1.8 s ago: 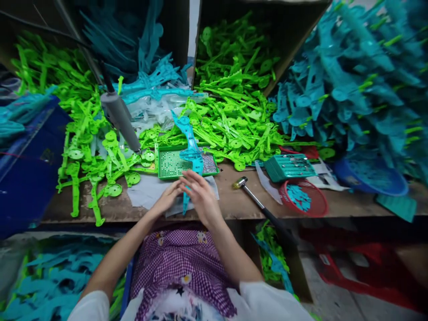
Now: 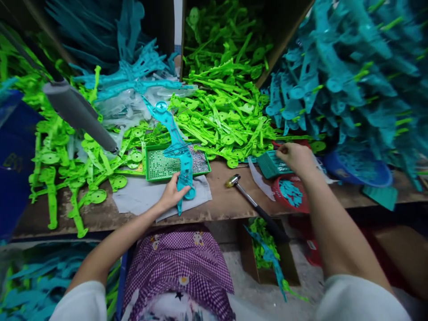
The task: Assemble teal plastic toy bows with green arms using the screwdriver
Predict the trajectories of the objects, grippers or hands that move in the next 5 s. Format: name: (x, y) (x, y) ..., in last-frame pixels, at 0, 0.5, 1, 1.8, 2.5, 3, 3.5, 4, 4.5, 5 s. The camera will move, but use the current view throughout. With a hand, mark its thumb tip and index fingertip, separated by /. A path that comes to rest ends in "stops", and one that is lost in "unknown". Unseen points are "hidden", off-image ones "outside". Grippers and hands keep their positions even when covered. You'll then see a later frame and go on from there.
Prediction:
teal plastic bow body: (179, 150) (177, 149) (177, 150) (179, 148) (179, 150) (175, 151) (174, 150) (174, 150) (168, 151) (193, 173)
right hand: (275, 152)/(277, 154) (189, 173)/(188, 176) (190, 172)/(190, 174) (277, 158)/(273, 157) (196, 178)/(194, 178) (188, 177)/(186, 175) (192, 183)/(187, 170) (196, 156)/(194, 152) (168, 185)/(164, 180) (197, 201)/(198, 188)

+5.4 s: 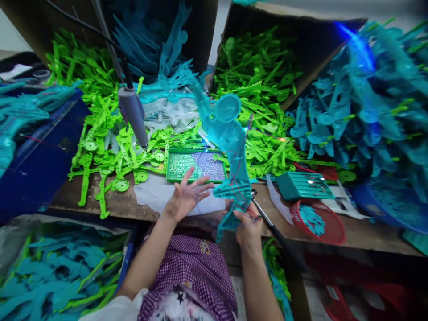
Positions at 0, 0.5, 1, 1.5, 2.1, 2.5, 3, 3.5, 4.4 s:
teal plastic bow body: (237, 185) (198, 206) (193, 205) (198, 202) stops
thin wire with flashing LED lights: (205, 144) (139, 221) (127, 199) (107, 198) (188, 233) (213, 195) (213, 205) hidden hidden
left hand: (194, 180)/(200, 170) (144, 222)/(142, 218) (134, 197)/(132, 195) (118, 196)/(113, 196) (190, 236)/(195, 234) (215, 199)/(216, 195) (212, 209)/(215, 207) (217, 270)/(226, 258) (166, 206)/(170, 204)
right hand: (231, 209)/(234, 202) (218, 214)/(212, 207) (214, 212)/(207, 202) (214, 204)/(207, 195) (223, 190)/(225, 186) (219, 200)/(217, 196) (215, 207)/(216, 208) (225, 202)/(221, 199) (186, 193)/(189, 198)

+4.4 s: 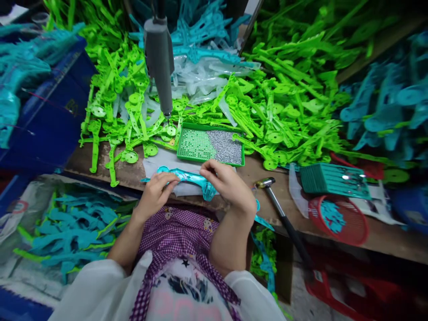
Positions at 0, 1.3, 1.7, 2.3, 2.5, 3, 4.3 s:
teal plastic bow body: (207, 185) (207, 185) (207, 185) (214, 181) (213, 181) (212, 178) (208, 176)
left hand: (176, 183)/(179, 180) (199, 203)/(206, 189) (214, 170)/(216, 165) (203, 179)/(201, 181) (206, 176)/(205, 181) (205, 175)/(208, 180) (205, 181)/(205, 175)

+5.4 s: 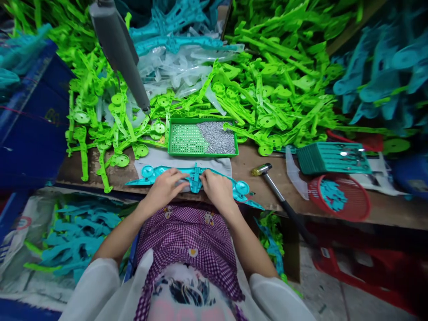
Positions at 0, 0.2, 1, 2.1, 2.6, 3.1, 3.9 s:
left hand: (187, 183)/(190, 179) (189, 178)/(189, 179) (182, 174)/(181, 176) (167, 163)/(166, 166) (138, 154)/(137, 157) unknown
right hand: (201, 176)/(203, 178) (203, 181)/(201, 179) (204, 181)/(200, 179) (205, 180)/(199, 176) (228, 206)/(232, 198) (210, 168)/(212, 153) (288, 190)/(286, 195)

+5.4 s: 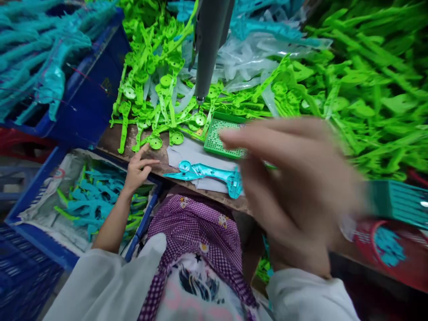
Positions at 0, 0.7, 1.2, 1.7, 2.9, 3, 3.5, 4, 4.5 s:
green plastic arm with disc: (174, 129) (177, 125) (176, 146) (176, 149) (186, 142) stops
green plastic arm with disc: (300, 154) (300, 154) (300, 154) (300, 154) (300, 154) (300, 154) (300, 154) (303, 153) (302, 201)
left hand: (151, 165)/(160, 164) (163, 167)/(160, 159) (173, 165)/(174, 166) (170, 183)/(165, 188) (169, 175)/(163, 172) (168, 173)/(161, 171) (199, 159)/(186, 159) (257, 181)/(263, 179) (270, 200)/(274, 198)

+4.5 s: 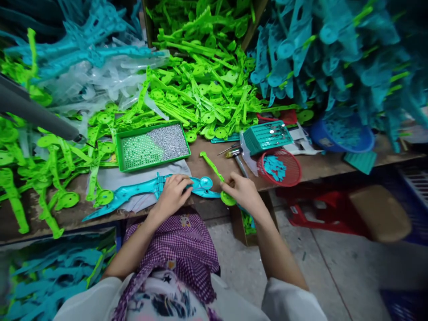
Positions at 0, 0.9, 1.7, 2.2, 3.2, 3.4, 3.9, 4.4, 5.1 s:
green plastic arm with disc: (94, 180) (94, 180) (94, 180) (94, 180) (94, 180) (94, 180) (98, 195) (100, 192) (102, 186)
green plastic arm with disc: (217, 173) (209, 165) stops
left hand: (192, 189)/(194, 185) (198, 196)/(197, 198) (199, 197)/(198, 199) (192, 185)/(192, 186) (99, 230)/(105, 227) (83, 230)/(88, 230) (102, 216)/(107, 215) (112, 217)/(115, 215) (114, 217)/(119, 213)
right hand: (220, 185)/(226, 188) (206, 169)/(213, 174) (226, 169)/(225, 171) (219, 179)/(220, 182) (163, 198)/(154, 187) (166, 200)/(154, 190) (105, 175)/(105, 174) (109, 162)/(100, 163) (97, 192)/(101, 183)

